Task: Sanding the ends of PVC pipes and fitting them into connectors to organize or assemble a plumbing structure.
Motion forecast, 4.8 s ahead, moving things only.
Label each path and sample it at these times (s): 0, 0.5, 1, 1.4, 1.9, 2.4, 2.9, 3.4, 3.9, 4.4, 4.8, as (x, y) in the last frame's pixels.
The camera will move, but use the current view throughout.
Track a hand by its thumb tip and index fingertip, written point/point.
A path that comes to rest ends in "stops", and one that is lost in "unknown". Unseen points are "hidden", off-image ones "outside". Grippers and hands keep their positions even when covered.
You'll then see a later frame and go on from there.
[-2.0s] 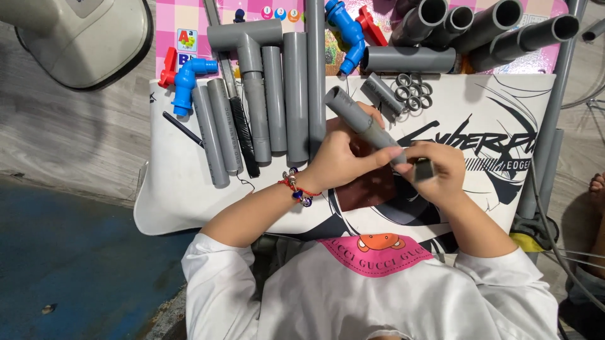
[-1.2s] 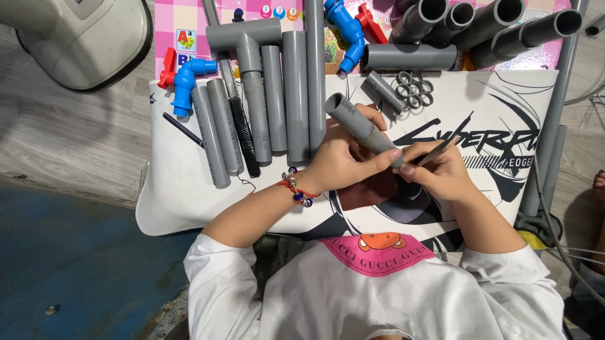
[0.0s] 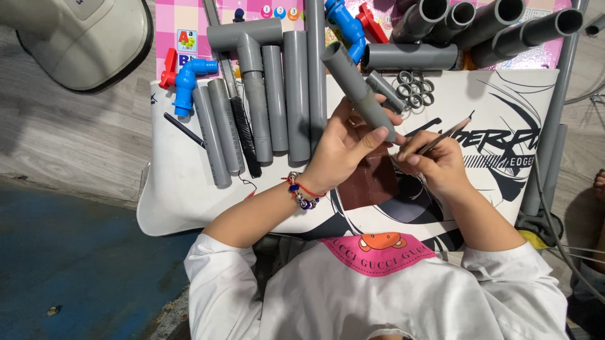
short grey PVC pipe with tapered end: (360, 93) (369, 95) (376, 110) (380, 111) (389, 114) (387, 117) (384, 113) (384, 112) (383, 91) (398, 103) (398, 105)
flat black nail file: (441, 138) (427, 161) (400, 170) (433, 147) (420, 164) (434, 156) (449, 142) (441, 151) (478, 150) (445, 147) (443, 149)
left hand: (385, 133)/(383, 98) (391, 137)/(388, 104) (397, 144)/(403, 119) (397, 158)/(412, 118) (403, 163)/(415, 128) (403, 162)/(415, 131) (402, 160)/(413, 128) (403, 162)/(413, 127) (388, 143)/(397, 111) (398, 154)/(404, 126) (400, 156)/(401, 135)
right hand: (408, 155)/(405, 159) (400, 157)/(407, 146) (389, 177)/(385, 153) (431, 128)/(443, 131) (414, 165)/(426, 151) (419, 163)/(437, 145) (434, 146)/(458, 129) (425, 154)/(444, 140) (486, 125)/(485, 130) (416, 141)/(425, 148) (417, 140)/(422, 148)

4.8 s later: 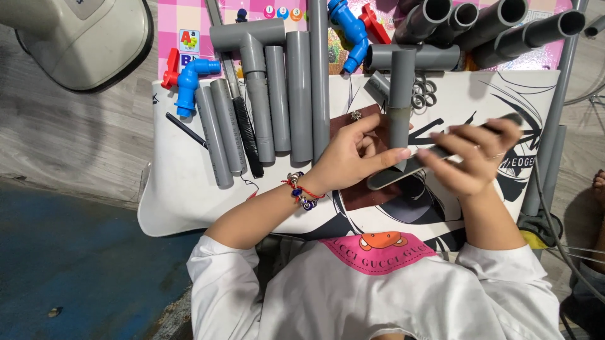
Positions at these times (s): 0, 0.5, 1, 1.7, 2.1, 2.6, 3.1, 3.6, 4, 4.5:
short grey PVC pipe with tapered end: (400, 108) (398, 107) (399, 107) (399, 109) (398, 100) (364, 77) (294, 49) (301, 53) (408, 106) (427, 131)
flat black nail file: (444, 151) (450, 149) (460, 147) (461, 147) (476, 144) (470, 124) (477, 117) (469, 123) (469, 126) (474, 129)
left hand: (402, 158)/(403, 137) (400, 158)/(405, 130) (399, 161)/(401, 134) (402, 159)/(402, 133) (396, 147)/(405, 117) (389, 131)/(395, 101) (351, 111)/(329, 63) (357, 113)/(338, 71) (409, 181)/(419, 140) (414, 198)/(429, 169)
right hand: (419, 143)/(424, 151) (425, 142)/(429, 146) (457, 137)/(452, 135) (442, 140)/(443, 140) (479, 134)/(468, 133) (470, 119)/(474, 112) (478, 114)/(481, 108) (471, 119)/(476, 114) (469, 121)/(473, 113) (469, 123)/(469, 110)

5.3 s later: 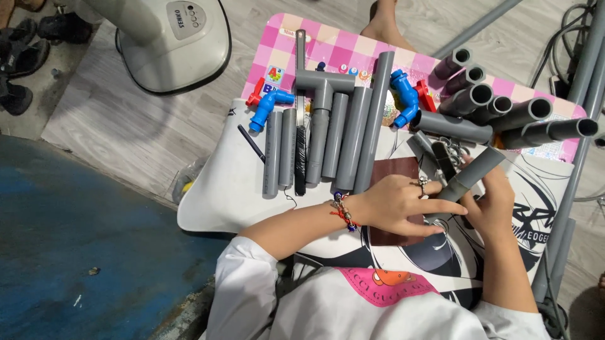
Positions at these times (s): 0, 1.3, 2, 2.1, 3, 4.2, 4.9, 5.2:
short grey PVC pipe with tapered end: (463, 183) (461, 200) stops
flat black nail file: (450, 173) (442, 188) stops
left hand: (439, 225)/(463, 209) (430, 240)/(460, 223) (427, 238)/(457, 222) (427, 238)/(457, 222) (426, 241)/(451, 227) (434, 225)/(452, 221) stops
right hand: (463, 189)/(467, 159) (496, 182)/(481, 162) (492, 181)/(480, 162) (493, 181)/(481, 164) (497, 193)/(487, 181) (500, 194)/(493, 183) (499, 190)/(492, 182) (496, 191)/(487, 183)

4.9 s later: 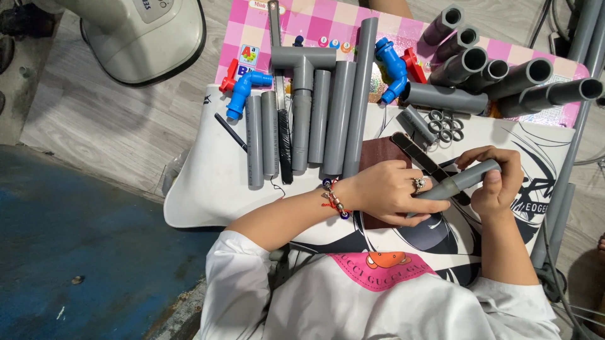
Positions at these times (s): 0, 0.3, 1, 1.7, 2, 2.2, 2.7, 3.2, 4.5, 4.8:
short grey PVC pipe with tapered end: (455, 185) (453, 185) (470, 172) (451, 171) (449, 177) (450, 181) (491, 197) (487, 203) (448, 189) (443, 189)
left hand: (427, 209)/(445, 203) (426, 212)/(444, 203) (433, 206)/(447, 147) (399, 203)/(424, 147) (397, 202)/(424, 150) (398, 201)/(426, 149) (441, 288)/(481, 314) (432, 260)/(452, 262) (401, 189)/(397, 163) (399, 189)/(396, 162)
right hand: (494, 169)/(487, 160) (491, 170)/(482, 161) (499, 165)/(500, 157) (459, 173)/(474, 165) (453, 179)/(469, 174) (444, 189)/(461, 172) (490, 193)/(490, 195) (494, 201)/(486, 201) (447, 201)/(442, 187) (443, 196)/(438, 185)

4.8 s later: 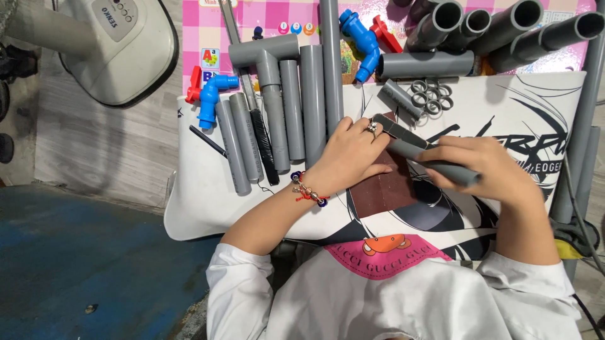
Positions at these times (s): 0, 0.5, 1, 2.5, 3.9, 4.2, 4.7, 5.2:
short grey PVC pipe with tapered end: (433, 162) (432, 170) (438, 172) (458, 176) (442, 172) (431, 190) (421, 178) (422, 169)
right hand: (434, 170)/(426, 160) (435, 182)/(428, 167) (436, 180)/(432, 167) (449, 177)/(448, 171) (429, 173)/(432, 165) (422, 190)/(430, 184) (416, 178)/(422, 175) (418, 176)/(417, 163)

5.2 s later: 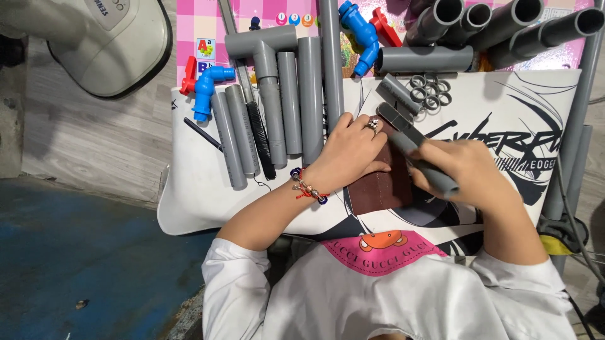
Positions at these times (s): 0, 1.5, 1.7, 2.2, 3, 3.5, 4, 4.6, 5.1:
short grey PVC pipe with tapered end: (423, 164) (449, 153) (449, 152) (449, 146) (461, 144) (462, 147) (465, 150) (464, 147) (458, 152)
left hand: (388, 166)/(375, 139) (397, 162)/(424, 145) (395, 159)/(421, 145) (396, 152)/(423, 139) (400, 139)/(403, 128) (400, 143)/(401, 139) (399, 142)/(400, 144) (404, 150)/(418, 116) (401, 140)/(401, 130)
right hand: (419, 171)/(418, 159) (468, 143)/(442, 141) (469, 142)/(443, 140) (467, 138)/(444, 135) (471, 143)/(458, 131) (476, 144)/(458, 135) (479, 149)/(461, 139) (471, 154)/(471, 134) (466, 161)/(459, 139)

